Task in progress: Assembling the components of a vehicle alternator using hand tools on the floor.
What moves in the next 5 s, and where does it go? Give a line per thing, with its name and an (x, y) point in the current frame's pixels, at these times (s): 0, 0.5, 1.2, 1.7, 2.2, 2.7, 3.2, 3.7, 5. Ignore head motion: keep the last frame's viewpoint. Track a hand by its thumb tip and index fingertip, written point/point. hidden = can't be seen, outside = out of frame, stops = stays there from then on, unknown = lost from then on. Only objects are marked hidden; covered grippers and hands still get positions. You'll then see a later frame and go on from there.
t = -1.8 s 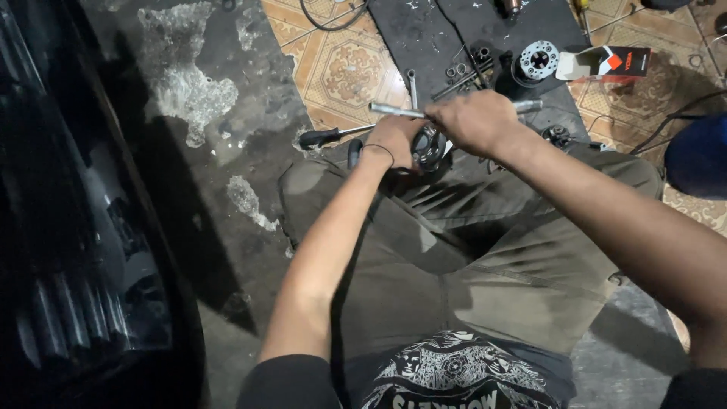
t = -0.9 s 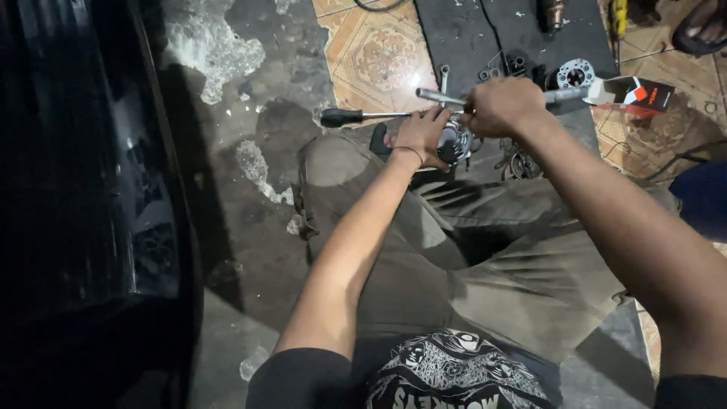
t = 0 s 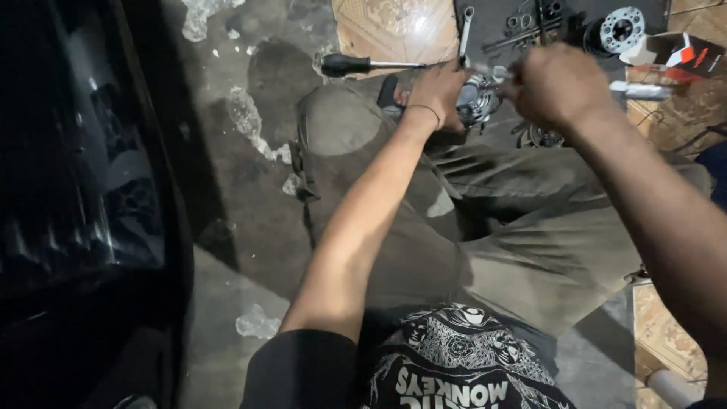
silver and black alternator: (473, 100) (475, 95) (470, 96) (469, 85) (475, 95) (473, 96) (467, 103) (476, 91) (476, 92)
Y-shaped socket wrench: (553, 82) (536, 94) (526, 74) (529, 61) (552, 49) (552, 51) (545, 47) (542, 30) (566, 71)
left hand: (455, 129)/(475, 66) (450, 131)/(482, 61) (474, 108)/(472, 61) (464, 109)/(468, 63) (458, 122)/(468, 40) (462, 129)/(474, 56) (455, 129)/(482, 45) (478, 115)/(469, 42) (459, 119)/(468, 38)
right hand: (507, 92)/(531, 89) (496, 106)/(495, 103) (484, 54)/(521, 76) (499, 70)/(515, 73) (506, 62)/(525, 59) (510, 64)/(525, 58) (509, 78)/(518, 64) (499, 17)/(532, 33) (516, 80)/(526, 73)

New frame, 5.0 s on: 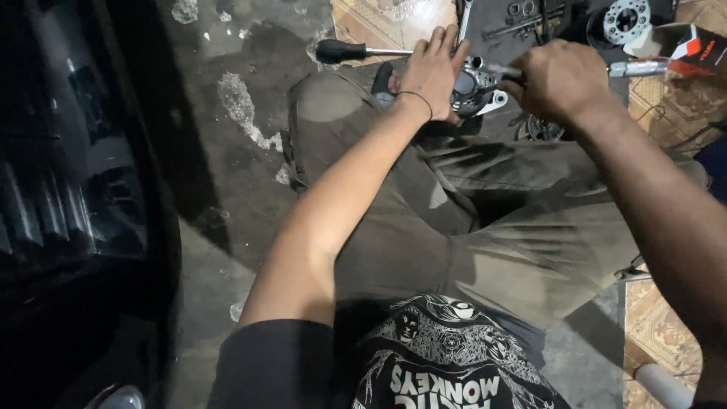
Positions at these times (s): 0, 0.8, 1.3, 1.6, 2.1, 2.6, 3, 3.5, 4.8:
silver and black alternator: (468, 92) (467, 95) (472, 90) (471, 90) (473, 79) (454, 98) (457, 96) (462, 90) (462, 89)
Y-shaped socket wrench: (559, 76) (560, 59) (548, 65) (540, 64) (547, 51) (534, 90) (527, 82) (525, 82) (536, 86)
left hand: (450, 119)/(462, 36) (442, 121)/(480, 55) (450, 120)/(459, 68) (452, 119)/(469, 61) (468, 110)/(471, 39) (426, 116)/(465, 58) (433, 114)/(466, 54) (444, 108)/(447, 62) (445, 99)/(461, 58)
right hand: (509, 83)/(520, 76) (509, 83)/(527, 73) (505, 79)/(528, 83) (488, 51)/(536, 77) (518, 52)/(535, 54) (489, 100)/(509, 94) (479, 95)/(496, 88) (487, 91)/(505, 88) (494, 93)/(522, 93)

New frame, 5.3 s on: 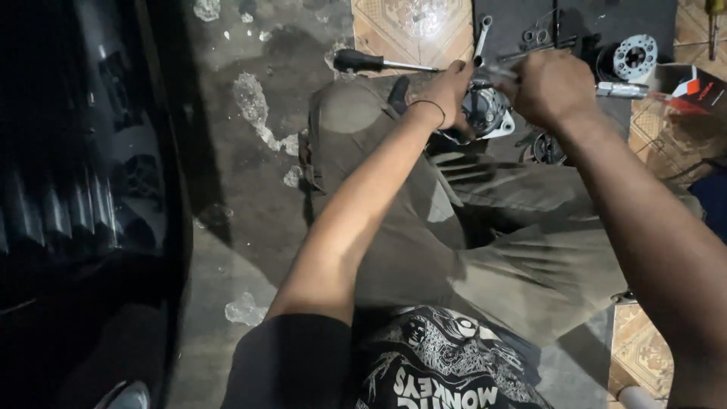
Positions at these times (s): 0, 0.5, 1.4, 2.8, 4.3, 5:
silver and black alternator: (480, 111) (485, 115) (485, 110) (474, 86) (490, 108) (504, 108)
Y-shaped socket wrench: (551, 84) (542, 57) (550, 52) outside outside outside
left hand: (467, 139)/(475, 67) (471, 137)/(478, 62) (488, 112)/(476, 70) (500, 99)/(465, 48) (484, 137)/(514, 78) (494, 136)/(524, 69)
right hand: (502, 81)/(522, 85) (504, 73)/(535, 71) (509, 54)/(540, 54) outside (508, 121)/(514, 111) (509, 133)/(535, 115)

